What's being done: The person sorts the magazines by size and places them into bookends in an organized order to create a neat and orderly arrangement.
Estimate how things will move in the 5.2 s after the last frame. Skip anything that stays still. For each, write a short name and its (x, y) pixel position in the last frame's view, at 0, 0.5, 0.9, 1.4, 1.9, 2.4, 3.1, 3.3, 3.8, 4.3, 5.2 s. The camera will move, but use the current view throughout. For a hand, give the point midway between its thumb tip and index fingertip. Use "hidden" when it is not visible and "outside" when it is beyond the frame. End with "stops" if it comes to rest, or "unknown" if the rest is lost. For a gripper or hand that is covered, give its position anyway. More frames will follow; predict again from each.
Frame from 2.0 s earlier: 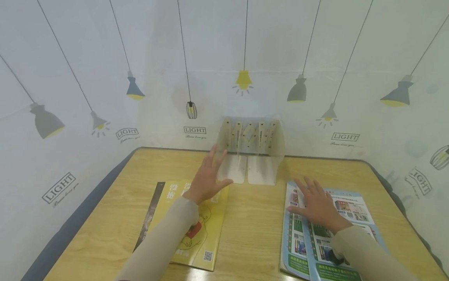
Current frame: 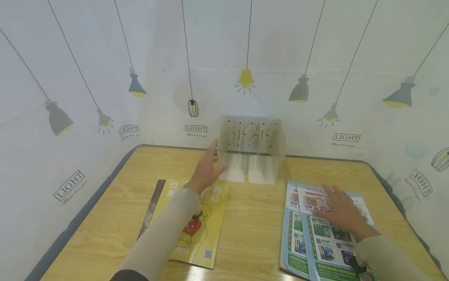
light blue magazine with book ads: (336, 231) (336, 231) (336, 231) (336, 231) (337, 233) (336, 234) (336, 235) (335, 234) (335, 233) (329, 230) (319, 224)
left hand: (223, 151) (222, 147) (222, 144) (222, 143) stops
right hand: (312, 194) (324, 193) (333, 195) (343, 200) (345, 205) (347, 209) (353, 208) (354, 206) (351, 200) (344, 195) (336, 189)

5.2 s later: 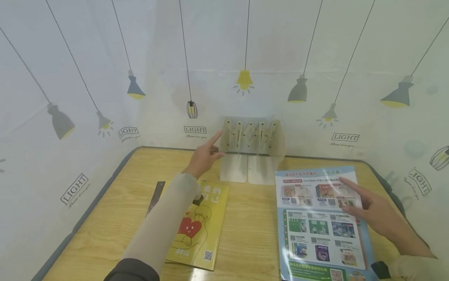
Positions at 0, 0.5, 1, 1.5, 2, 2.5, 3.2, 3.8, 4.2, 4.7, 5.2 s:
light blue magazine with book ads: (319, 225) (312, 219) (301, 206) (294, 192) (291, 184) (289, 175) (288, 168) (288, 161) (285, 158) (281, 154) (278, 151)
right hand: (335, 189) (330, 185) (323, 177) (321, 171) (317, 167) (315, 163) (312, 161) (307, 156) (301, 153) (294, 150) (289, 146)

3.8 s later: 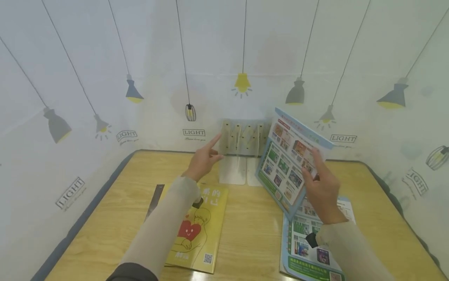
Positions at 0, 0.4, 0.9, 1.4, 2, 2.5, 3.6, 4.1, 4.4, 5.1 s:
light blue magazine with book ads: (286, 162) (283, 159) (279, 156) (277, 152) (273, 150) (268, 149) (261, 149) stops
right hand: (305, 158) (299, 155) (292, 152) (288, 148) (282, 146) (273, 147) (255, 155) (258, 159) (263, 162) (270, 168)

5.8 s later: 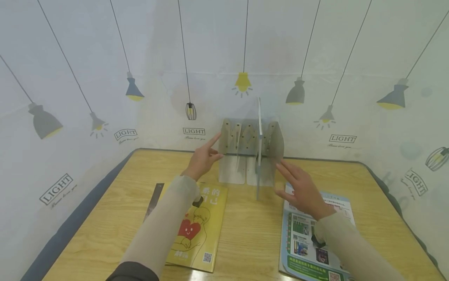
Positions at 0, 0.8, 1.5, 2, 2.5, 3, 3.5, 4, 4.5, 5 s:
right hand: (274, 177) (281, 188) (287, 195) (292, 199) (298, 201) (303, 203) (309, 203) (315, 204) (323, 203) (329, 202)

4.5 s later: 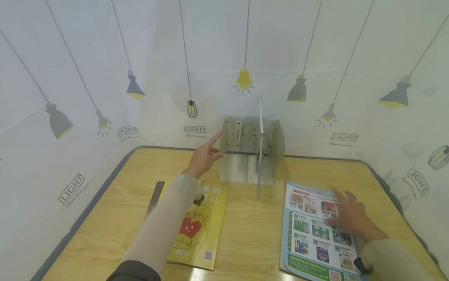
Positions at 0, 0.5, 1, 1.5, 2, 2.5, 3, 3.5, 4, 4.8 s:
light blue magazine with book ads: (321, 230) (321, 230) (321, 230) (321, 230) (318, 230) (318, 230) (319, 229) (322, 222) (320, 217) (313, 206)
right hand: (323, 201) (329, 201) (335, 202) (335, 202) (332, 202) (333, 199) (336, 192) (339, 184) (337, 179) (334, 169)

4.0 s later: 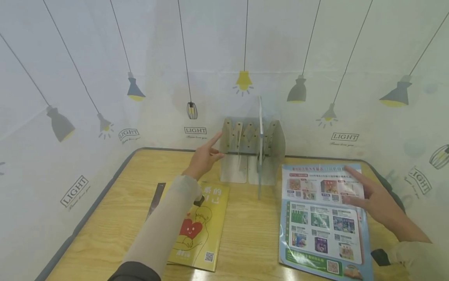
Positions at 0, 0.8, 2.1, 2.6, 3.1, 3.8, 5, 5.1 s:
light blue magazine with book ads: (321, 218) (314, 206) (303, 179) (302, 173) (298, 168) (293, 163) (282, 154) (281, 154)
right hand: (337, 179) (334, 169) (330, 163) (330, 161) (323, 159) (312, 153) (294, 146) (293, 146)

